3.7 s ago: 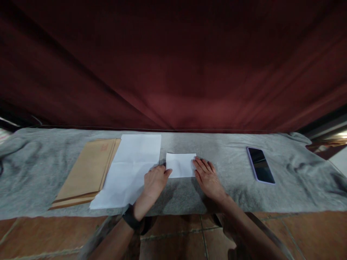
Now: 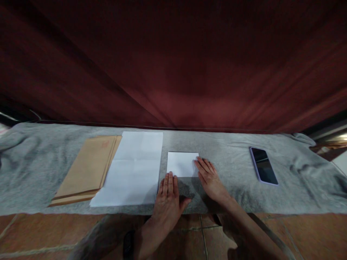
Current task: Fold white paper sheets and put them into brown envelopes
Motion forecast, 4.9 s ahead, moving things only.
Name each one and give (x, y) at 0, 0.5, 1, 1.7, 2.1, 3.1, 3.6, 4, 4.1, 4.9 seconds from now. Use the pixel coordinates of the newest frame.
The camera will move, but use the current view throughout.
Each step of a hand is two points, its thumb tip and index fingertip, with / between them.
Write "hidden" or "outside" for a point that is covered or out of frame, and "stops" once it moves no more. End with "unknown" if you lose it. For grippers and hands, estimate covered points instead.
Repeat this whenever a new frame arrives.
left hand: (187, 197)/(176, 177) (197, 199)/(192, 176) (193, 198)/(192, 178) (185, 200)/(177, 178) (185, 199)/(175, 177) (182, 193)/(181, 177) (181, 187)/(183, 174) (173, 185)/(181, 174) (173, 185)/(182, 175) (176, 180)/(181, 176)
right hand: (200, 173)/(194, 163) (200, 172)/(194, 162) (181, 181)/(180, 167) (189, 186)/(192, 167) (194, 187)/(197, 169) (196, 193)/(192, 177) (200, 183)/(194, 176) (201, 181)/(195, 176) (199, 181)/(193, 175) (189, 178)/(185, 169)

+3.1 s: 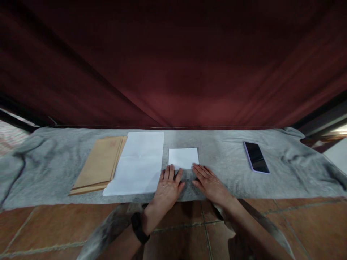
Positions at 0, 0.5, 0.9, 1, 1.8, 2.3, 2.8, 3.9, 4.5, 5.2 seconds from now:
folded white paper: (184, 158) (184, 157) (184, 157) (184, 159) (183, 155) (194, 142) (185, 156) (186, 160) stops
left hand: (182, 182)/(181, 169) (181, 177)/(183, 166) (174, 175)/(181, 166) (174, 176)/(182, 168) (177, 171)/(181, 168) (169, 156)/(162, 142) (177, 163)/(173, 157) (192, 192)/(190, 173) (185, 189)/(184, 171) (187, 192)/(179, 172)
right hand: (194, 182)/(191, 168) (198, 173)/(192, 167) (199, 171)/(193, 167) (197, 171)/(192, 167) (188, 169)/(184, 162) (199, 151)/(196, 151) (190, 161)/(188, 161) (194, 165)/(195, 168) (184, 180)/(181, 169) (193, 181)/(190, 170)

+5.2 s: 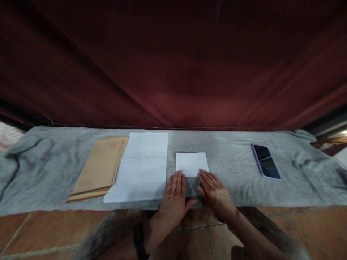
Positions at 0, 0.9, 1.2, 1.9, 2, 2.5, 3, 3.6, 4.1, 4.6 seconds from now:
folded white paper: (192, 164) (192, 164) (192, 164) (191, 164) (191, 164) (190, 164) (192, 160) (198, 159) (191, 164) (185, 164)
left hand: (193, 199)/(185, 177) (192, 197)/(186, 177) (190, 189)/(184, 176) (176, 164)/(179, 153) (175, 163)/(177, 150) (177, 157)/(180, 155) (182, 154)/(184, 157) (199, 186)/(205, 183) (181, 161)/(180, 162) (176, 161)/(175, 162)
right hand: (200, 187)/(197, 175) (193, 190)/(188, 178) (199, 183)/(194, 175) (198, 173)/(194, 172) (198, 172)/(194, 171) (198, 172)/(194, 172) (199, 166)/(194, 166) (202, 165)/(199, 162) (195, 169)/(192, 165) (195, 169)/(194, 163)

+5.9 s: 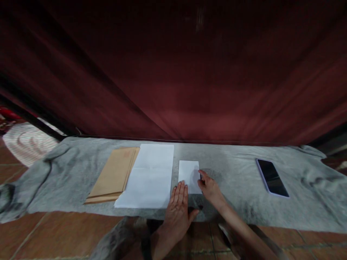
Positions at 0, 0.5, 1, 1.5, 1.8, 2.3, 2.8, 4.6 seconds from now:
left hand: (195, 210)/(188, 187) (197, 215)/(188, 192) (196, 215)/(188, 192) (196, 217)/(188, 194) (189, 212)/(186, 196) (111, 190)/(96, 185) (102, 188)/(89, 181) (126, 192)/(114, 200)
right hand: (200, 181)/(197, 171) (188, 183)/(183, 177) (181, 175)/(176, 168) (189, 184)/(192, 171) (193, 187)/(198, 174) (187, 191)/(198, 175) (188, 188)/(198, 174) unknown

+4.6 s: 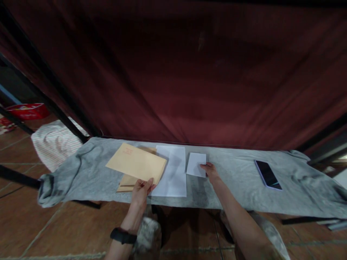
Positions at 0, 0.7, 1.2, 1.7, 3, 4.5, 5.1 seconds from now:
brown envelope: (137, 163) (162, 172) (168, 187) (185, 197) (192, 190) (190, 179) (187, 180)
left hand: (155, 179)/(145, 186) (181, 192)/(175, 188) (192, 205)/(187, 201) (196, 239)/(194, 215) (188, 209)/(198, 177) (186, 193)/(193, 169) (186, 194)/(194, 171)

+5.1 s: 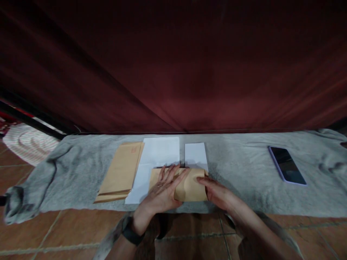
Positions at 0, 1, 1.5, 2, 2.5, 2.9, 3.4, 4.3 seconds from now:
folded white paper: (196, 157) (196, 157) (196, 157) (195, 157) (195, 156) (195, 157) (198, 166) (209, 186)
brown envelope: (178, 185) (171, 177) (167, 176) (156, 167) (155, 171) stops
left hand: (178, 200)/(187, 171) (174, 191)/(174, 159) (171, 189)/(171, 157) (169, 174)/(158, 150) (169, 175)/(160, 153) (170, 177)/(164, 154) (191, 189)/(197, 177) (199, 191)/(202, 178)
right hand: (198, 180)/(192, 179) (210, 172)/(202, 170) (203, 179)/(193, 175) (200, 166)/(195, 159) (188, 167)/(183, 158) (188, 160)/(185, 152) (198, 156)/(197, 151) (214, 179)/(212, 171)

